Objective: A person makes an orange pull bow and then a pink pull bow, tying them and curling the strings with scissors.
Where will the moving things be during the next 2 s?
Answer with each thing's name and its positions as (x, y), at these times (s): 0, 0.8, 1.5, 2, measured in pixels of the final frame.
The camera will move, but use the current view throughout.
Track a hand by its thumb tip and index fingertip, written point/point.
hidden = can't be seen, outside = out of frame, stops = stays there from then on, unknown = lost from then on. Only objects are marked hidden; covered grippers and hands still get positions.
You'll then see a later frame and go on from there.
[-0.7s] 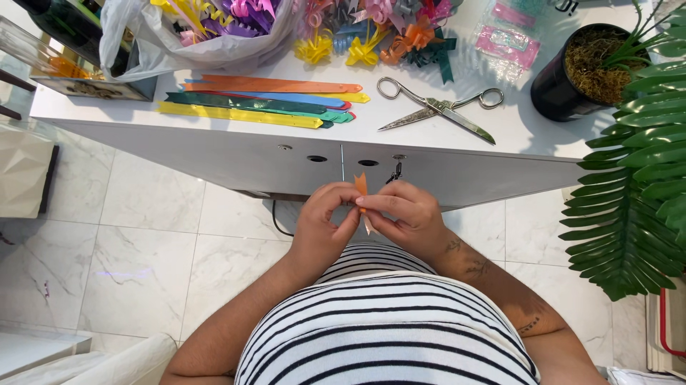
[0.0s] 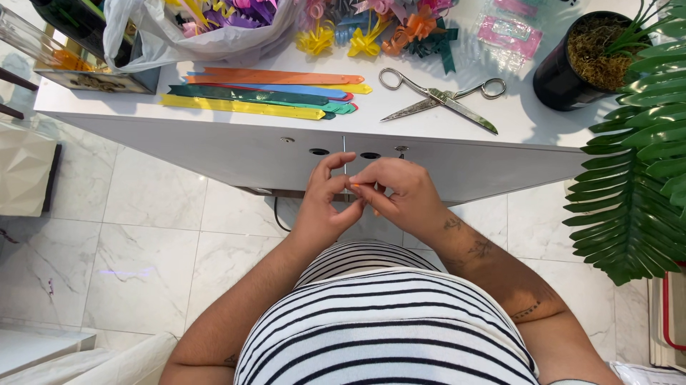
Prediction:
orange pull bow ribbon: (361, 196) (359, 201) (330, 192) (304, 194)
left hand: (364, 200)/(361, 196) (348, 195)/(358, 182) (334, 203)/(330, 199) (308, 198)/(306, 198)
right hand: (358, 183)/(354, 185) (340, 171)/(335, 169) (329, 145)/(327, 141) (339, 88)/(339, 86)

